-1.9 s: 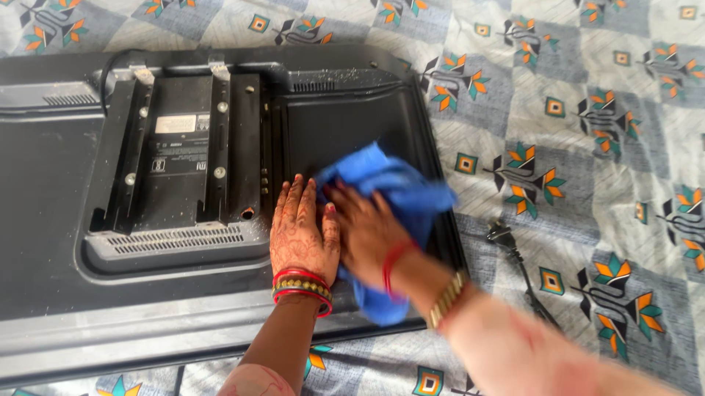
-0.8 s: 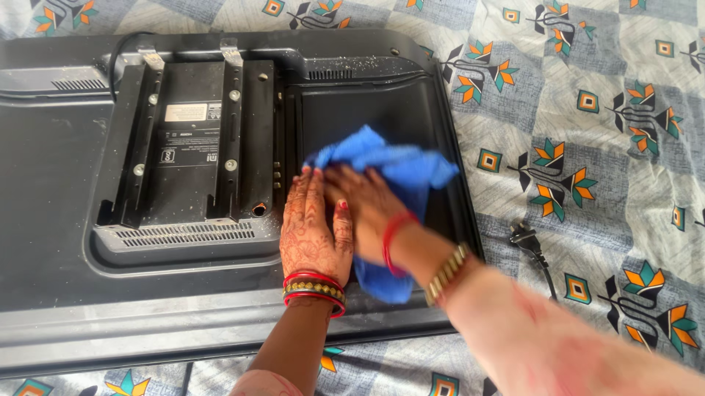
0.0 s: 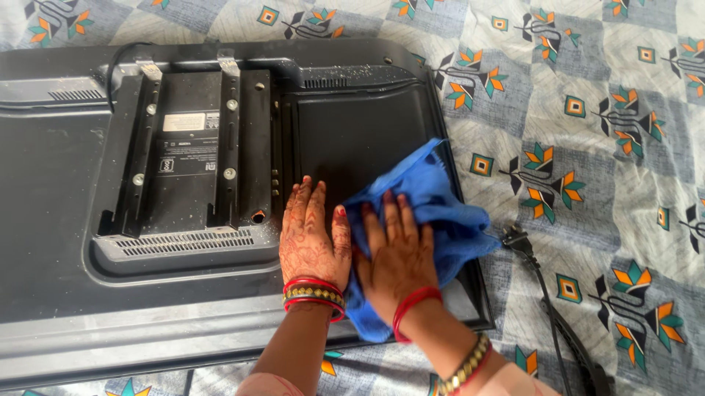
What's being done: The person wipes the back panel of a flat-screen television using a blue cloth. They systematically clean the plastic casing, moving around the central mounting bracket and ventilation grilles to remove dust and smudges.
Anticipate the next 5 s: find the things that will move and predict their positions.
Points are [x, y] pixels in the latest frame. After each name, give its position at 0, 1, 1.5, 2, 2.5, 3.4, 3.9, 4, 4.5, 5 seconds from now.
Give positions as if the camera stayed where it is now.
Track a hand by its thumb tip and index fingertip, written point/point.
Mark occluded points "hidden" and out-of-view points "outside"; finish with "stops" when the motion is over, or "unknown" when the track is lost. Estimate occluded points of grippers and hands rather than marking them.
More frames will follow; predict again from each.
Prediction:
blue cloth: [424, 220] [438, 189] [402, 227] [428, 149] [439, 240] [435, 237] [395, 132] [383, 130] [392, 207] [358, 192]
left hand: [339, 209]/[320, 182] [342, 211]/[323, 185] [341, 216]/[324, 187] [342, 216]/[322, 186] [343, 219]/[322, 188] [336, 222]/[323, 191] [344, 229]/[329, 195] [347, 228]/[329, 192] [356, 229]/[329, 190] [351, 224]/[317, 186]
right hand: [357, 254]/[370, 202] [390, 175]/[415, 142] [347, 273]/[342, 222] [368, 134]/[396, 103] [386, 243]/[414, 199] [462, 259]/[448, 234] [357, 147]/[372, 112] [344, 146]/[357, 112] [390, 255]/[369, 222] [355, 237]/[337, 205]

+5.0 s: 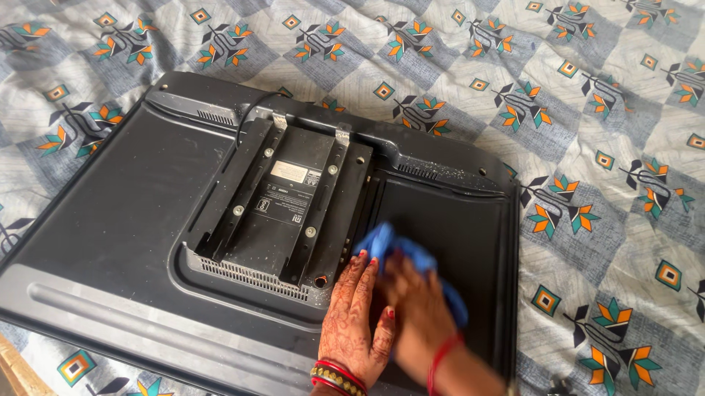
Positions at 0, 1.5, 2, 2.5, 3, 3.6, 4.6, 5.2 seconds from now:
blue cloth: [405, 270] [358, 241] [359, 229] [359, 234] [359, 246] [370, 204] [376, 208] [373, 239]
left hand: [390, 308]/[370, 260] [323, 210]/[316, 174] [311, 213]/[315, 175] [306, 212]/[308, 174] [308, 213]/[310, 172] [307, 215]/[310, 173] [309, 217]/[316, 177] [310, 218]/[318, 179]
right hand: [388, 313]/[382, 275] [337, 235]/[342, 208] [343, 206]/[352, 178] [342, 231]/[351, 205] [353, 226]/[358, 201] [353, 193]/[359, 169] [358, 199]/[362, 175] [357, 216]/[363, 190]

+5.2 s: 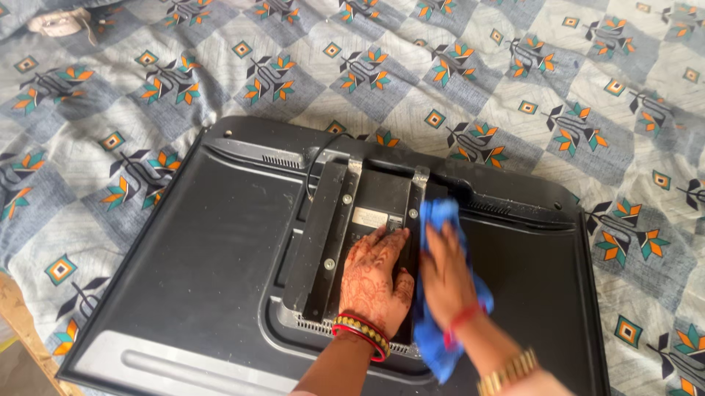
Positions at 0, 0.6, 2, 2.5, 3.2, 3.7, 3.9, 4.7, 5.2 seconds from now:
blue cloth: [448, 280] [448, 246] [434, 336] [412, 350] [404, 338] [398, 339] [393, 326] [373, 316] [395, 339]
left hand: [402, 273]/[404, 230] [408, 239]/[397, 202] [409, 297]/[401, 253] [398, 318]/[391, 265] [375, 331]/[382, 274] [296, 297]/[280, 263] [309, 287]/[289, 263] [308, 291]/[294, 258] [305, 293]/[294, 249]
right hand: [427, 257]/[430, 229] [426, 231]/[428, 207] [369, 332]/[404, 301] [418, 318]/[440, 316] [403, 316]/[430, 305] [421, 318]/[441, 305] [418, 292]/[446, 294] [390, 289]/[422, 293] [401, 319]/[414, 304]

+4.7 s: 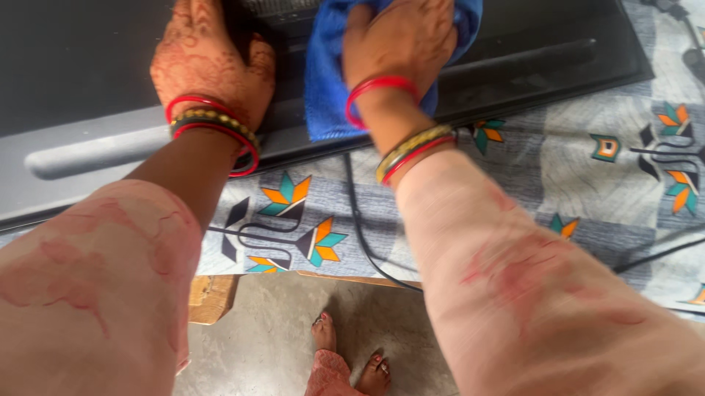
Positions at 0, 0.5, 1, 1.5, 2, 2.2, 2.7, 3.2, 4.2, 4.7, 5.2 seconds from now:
blue cloth: [352, 55] [389, 64] [348, 47] [393, 43] [327, 53] [380, 48] [309, 51] [307, 39] [246, 58] outside outside
left hand: [254, 42]/outside [252, 47]/outside [247, 50]/outside [247, 48]/outside [240, 47]/outside [241, 45]/outside [242, 52]/outside [231, 45]/outside [164, 32]/outside [64, 34]/outside [28, 28]/outside
right hand: outside [388, 29]/outside [301, 61]/[318, 24] outside [315, 17]/outside outside [272, 43]/[272, 11] [262, 47]/[247, 16] [183, 64]/[163, 7] outside [34, 41]/outside

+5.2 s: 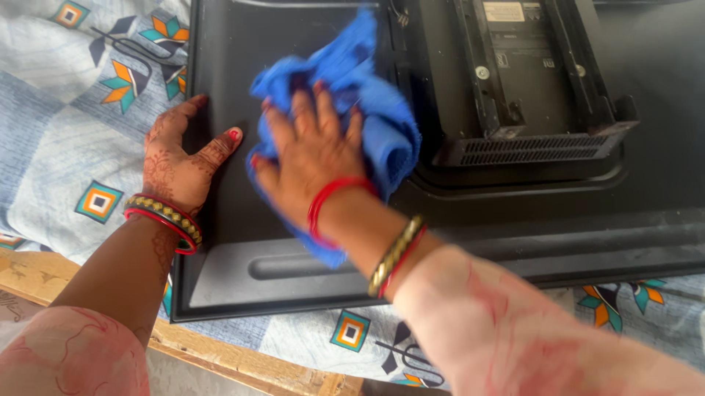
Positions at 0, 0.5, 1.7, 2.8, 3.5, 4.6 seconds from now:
blue cloth: [342, 132] [277, 90] [244, 51] [236, 43] [247, 139] [233, 200]
left hand: [236, 139]/[201, 102] [197, 124]/[179, 111] [160, 142]/[170, 135] [159, 147]/[173, 141] [169, 153]/[174, 147] [157, 143]/[168, 136]
right hand: [257, 161]/[275, 101] [202, 141]/[205, 84] [180, 99]/[194, 49] [190, 72]/[187, 26] [180, 194]/[185, 157] [161, 281]/[172, 235]

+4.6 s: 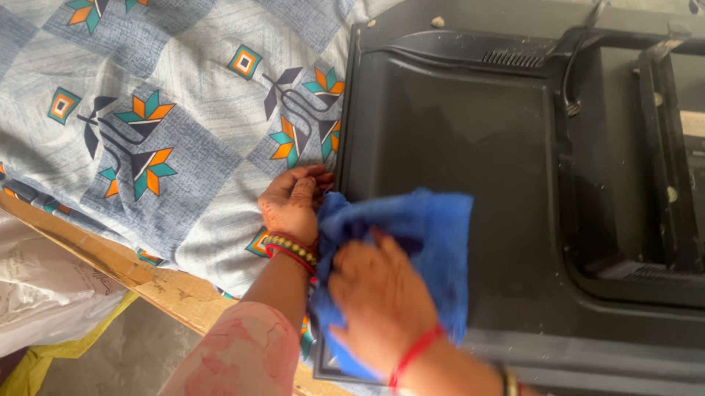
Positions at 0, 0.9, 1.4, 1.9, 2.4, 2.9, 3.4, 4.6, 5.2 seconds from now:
blue cloth: [397, 259] [381, 227] [385, 113] [395, 115] [373, 69] [379, 59] [372, 62] [394, 125] [386, 138]
left hand: [310, 177]/[319, 169] [310, 184]/[315, 173] [313, 183]/[320, 171] [312, 179]/[320, 168] [322, 90]/[320, 67] [328, 81]/[329, 41] [329, 82]/[325, 32] [324, 73]/[334, 34] [326, 65]/[331, 29]
right hand: [331, 328]/[338, 282] [324, 258]/[327, 210] [336, 138]/[339, 89] [335, 143]/[343, 99] [336, 68]/[341, 29] [336, 56]/[342, 37] [335, 44]/[336, 18] [330, 169]/[336, 118] [323, 164]/[331, 129]

